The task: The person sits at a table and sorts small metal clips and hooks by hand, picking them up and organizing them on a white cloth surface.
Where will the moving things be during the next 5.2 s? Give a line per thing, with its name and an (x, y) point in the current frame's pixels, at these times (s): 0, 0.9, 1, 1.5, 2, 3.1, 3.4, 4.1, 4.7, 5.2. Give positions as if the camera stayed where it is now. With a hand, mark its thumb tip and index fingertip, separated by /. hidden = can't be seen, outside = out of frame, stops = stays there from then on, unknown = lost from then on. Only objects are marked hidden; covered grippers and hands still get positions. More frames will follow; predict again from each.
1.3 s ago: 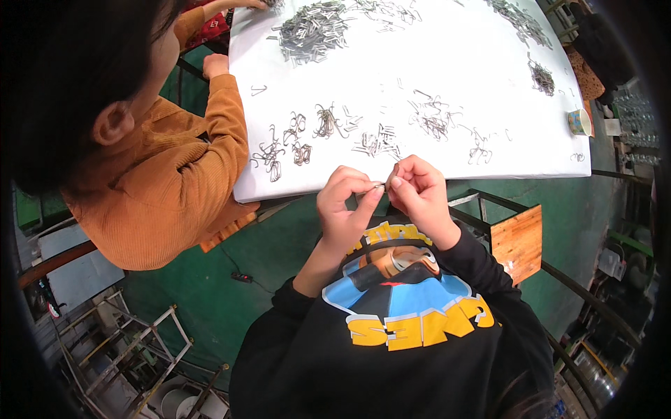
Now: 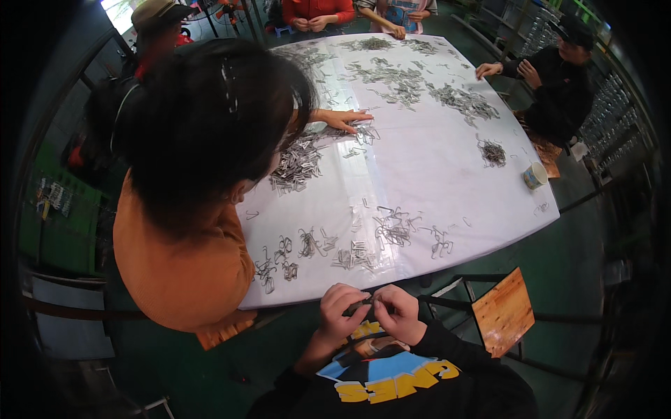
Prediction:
chain of linked metal clips: (370, 306) (367, 299) (366, 298) (368, 294) (373, 294) (370, 298) (371, 298) (370, 300) (367, 287) (365, 299)
small metal clip: hidden hidden hidden (339, 257) (338, 253) (364, 293) hidden hidden hidden hidden
bent wire hook: hidden hidden hidden hidden hidden hidden hidden (392, 209) (364, 277) (363, 290)
left hand: (365, 301)/(361, 295) (339, 261)/(333, 254) (339, 261)/(332, 254) (342, 261)/(333, 255) (341, 258)/(337, 257) (363, 295)/(364, 289) (365, 302)/(366, 296) (360, 303)/(361, 297) (354, 288)/(356, 284) (353, 295)/(355, 289)
right hand: (375, 303)/(378, 299) (377, 298)/(380, 295) (375, 296)/(378, 294) (375, 294)/(378, 292) (375, 294)/(378, 294) (368, 301)/(369, 294) (402, 228)/(402, 221) (392, 211)/(394, 212) (365, 285)/(363, 286) (366, 295)/(362, 295)

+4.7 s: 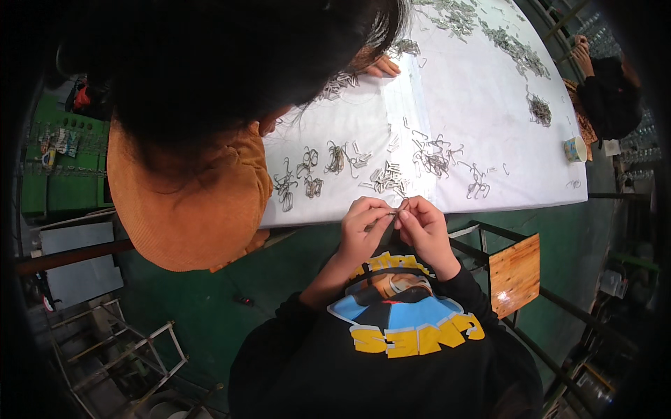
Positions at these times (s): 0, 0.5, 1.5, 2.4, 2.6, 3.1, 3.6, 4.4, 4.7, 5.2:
chain of linked metal clips: (393, 216) (389, 228) (424, 311) outside outside outside outside outside outside hidden
bent wire hook: (402, 205) (398, 220) (446, 363) hidden hidden hidden hidden hidden hidden hidden
left hand: (387, 217)/(390, 212) (385, 224)/(389, 217) (390, 274)/(398, 266) (365, 271)/(367, 266) (369, 261)/(370, 256) (373, 253)/(372, 250) (371, 248)/(369, 245) (370, 250)/(371, 247) (364, 244)/(365, 241) (396, 243)/(404, 238)
right hand: (402, 215)/(399, 215) (400, 227)/(397, 226) (444, 366)/(447, 365) outside unknown

